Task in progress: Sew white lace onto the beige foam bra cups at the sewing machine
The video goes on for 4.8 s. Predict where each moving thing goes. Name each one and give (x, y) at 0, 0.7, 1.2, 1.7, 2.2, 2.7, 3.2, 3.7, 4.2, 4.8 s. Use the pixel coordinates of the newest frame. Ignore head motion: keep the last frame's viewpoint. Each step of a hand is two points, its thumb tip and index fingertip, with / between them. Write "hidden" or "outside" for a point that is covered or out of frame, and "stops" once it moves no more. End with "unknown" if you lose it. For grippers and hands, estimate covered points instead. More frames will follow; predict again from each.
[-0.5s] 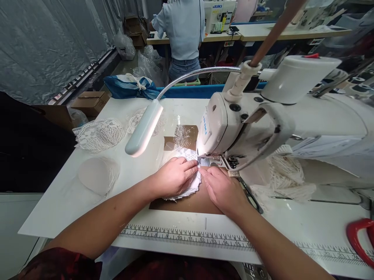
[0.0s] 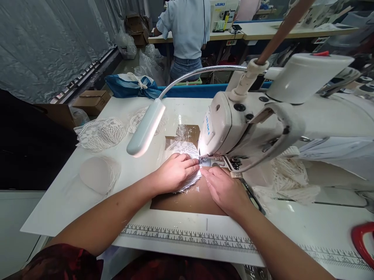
beige foam bra cup with white lace: (182, 166) (181, 160) (181, 161) (181, 162) (182, 162) (181, 161) (181, 159) (180, 152) (175, 143) (163, 145)
left hand: (193, 174)/(201, 167) (195, 183)/(200, 173) (195, 179)/(201, 170) (194, 179)/(198, 171) (195, 175)/(190, 177) (197, 177)/(197, 176) (196, 180)/(197, 176) (193, 173)/(197, 168) (188, 163)/(191, 156) (146, 161)/(147, 146)
right hand: (211, 178)/(200, 169) (211, 177)/(200, 167) (211, 176)/(200, 167) (212, 177)/(200, 167) (212, 178)/(201, 171) (212, 178)/(200, 169) (211, 178)/(200, 171) (211, 178)/(199, 168) (209, 178)/(200, 173) (207, 184)/(200, 178)

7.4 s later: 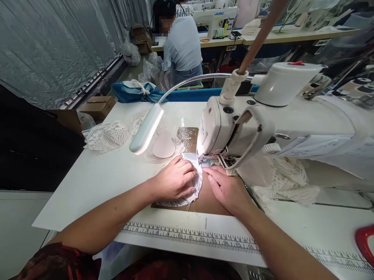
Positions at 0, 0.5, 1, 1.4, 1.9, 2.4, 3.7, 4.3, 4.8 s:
beige foam bra cup with white lace: (181, 182) (180, 181) (180, 179) (181, 177) (181, 177) (181, 177) (181, 178) (181, 177) (183, 174)
left hand: (196, 188)/(198, 175) (192, 184)/(197, 173) (194, 180)/(200, 171) (190, 175)/(191, 167) (183, 169)/(180, 168) (182, 171)/(183, 172) (188, 179)/(199, 175) (185, 178)/(199, 173) (188, 174)/(200, 168)
right hand: (212, 176)/(202, 169) (211, 181)/(198, 175) (211, 176)/(202, 168) (207, 178)/(199, 172) (197, 192)/(193, 185) (201, 186)/(198, 183) (205, 188)/(197, 186) (210, 179)/(199, 171) (210, 177)/(199, 168)

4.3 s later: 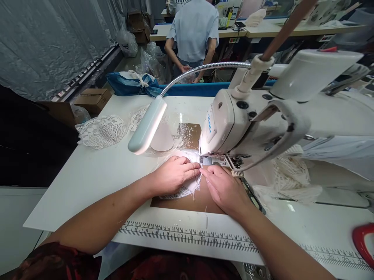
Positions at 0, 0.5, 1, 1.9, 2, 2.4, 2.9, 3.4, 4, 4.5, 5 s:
beige foam bra cup with white lace: (181, 175) (184, 172) (183, 165) (182, 160) stops
left hand: (185, 176)/(201, 172) (189, 173)/(201, 167) (189, 168)/(199, 161) (192, 181)/(200, 174) (192, 182)/(200, 174) (193, 177)/(201, 169) (195, 179)/(198, 166) (193, 174)/(190, 175) (192, 170)/(186, 177) (194, 183)/(198, 180) (194, 183)/(198, 181)
right hand: (212, 178)/(200, 169) (212, 175)/(200, 166) (211, 175)/(200, 166) (210, 177)/(200, 168) (210, 176)/(200, 167) (211, 176)/(200, 168) (212, 178)/(202, 170) (212, 181)/(202, 176) (208, 186)/(197, 180) (209, 190)/(199, 186) (212, 187)/(201, 183)

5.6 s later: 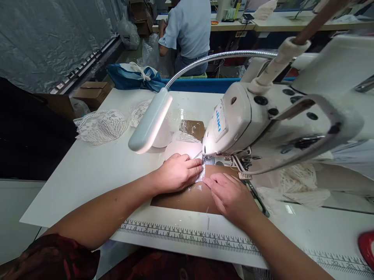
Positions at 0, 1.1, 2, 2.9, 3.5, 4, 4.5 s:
beige foam bra cup with white lace: (185, 156) (181, 150) (183, 167) (181, 167) (179, 165) (178, 159) (178, 156)
left hand: (199, 178)/(204, 168) (190, 166)/(201, 160) (188, 185)/(188, 186) (193, 180)/(194, 179) (192, 178)/(202, 170) (191, 171)/(200, 165) (190, 171)/(201, 165)
right hand: (215, 185)/(203, 181) (217, 176)/(203, 166) (214, 176)/(206, 169) (210, 188)/(205, 187) (210, 186)/(204, 185) (209, 182)/(203, 177) (208, 180)/(202, 173)

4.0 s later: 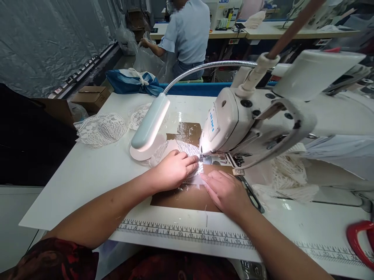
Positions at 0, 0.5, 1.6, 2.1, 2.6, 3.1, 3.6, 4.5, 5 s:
beige foam bra cup with white lace: (176, 159) (176, 156) (166, 146) (174, 166) (184, 192) (175, 194) (179, 206) (177, 203) (179, 207)
small black thread snips: (252, 194) (252, 194) (252, 194) (248, 194) (245, 193) (241, 193) (204, 175) (201, 177) (201, 176)
left hand: (189, 171)/(198, 165) (188, 171)/(199, 164) (187, 162)/(190, 154) unknown
right hand: (207, 180)/(201, 176) (205, 178)/(199, 173) (196, 182)/(198, 173) unknown

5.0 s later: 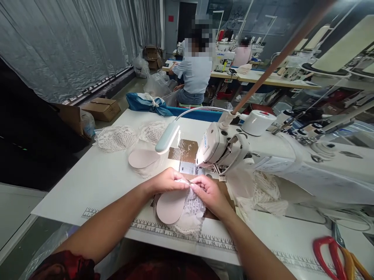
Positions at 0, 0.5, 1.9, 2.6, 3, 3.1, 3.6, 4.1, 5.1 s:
beige foam bra cup with white lace: (144, 158) (144, 158) (144, 158) (144, 158) (144, 158) (158, 162) (162, 184) (172, 201) (171, 210)
beige foam bra cup with white lace: (176, 207) (177, 206) (183, 209) (175, 216) (184, 215) (188, 211) (207, 232) (204, 227) (204, 225)
small black thread snips: (195, 184) (196, 186) (198, 188) (197, 191) (199, 194) (200, 187) (192, 206) (195, 185) (191, 189)
left hand: (191, 187)/(185, 192) (184, 191)/(183, 189) (178, 193)/(182, 187) (182, 196)/(179, 196) (180, 192)/(179, 191) (174, 180)/(173, 178) (173, 172)/(169, 173) (181, 185)/(183, 174) (187, 193)/(184, 196)
right hand: (190, 185)/(189, 184) (190, 189)/(191, 191) (191, 191)/(192, 194) (192, 195)/(191, 193) (193, 194)/(192, 195) (196, 189)/(196, 188) (189, 205)/(188, 209) (186, 186)/(189, 192) (187, 190)/(185, 191)

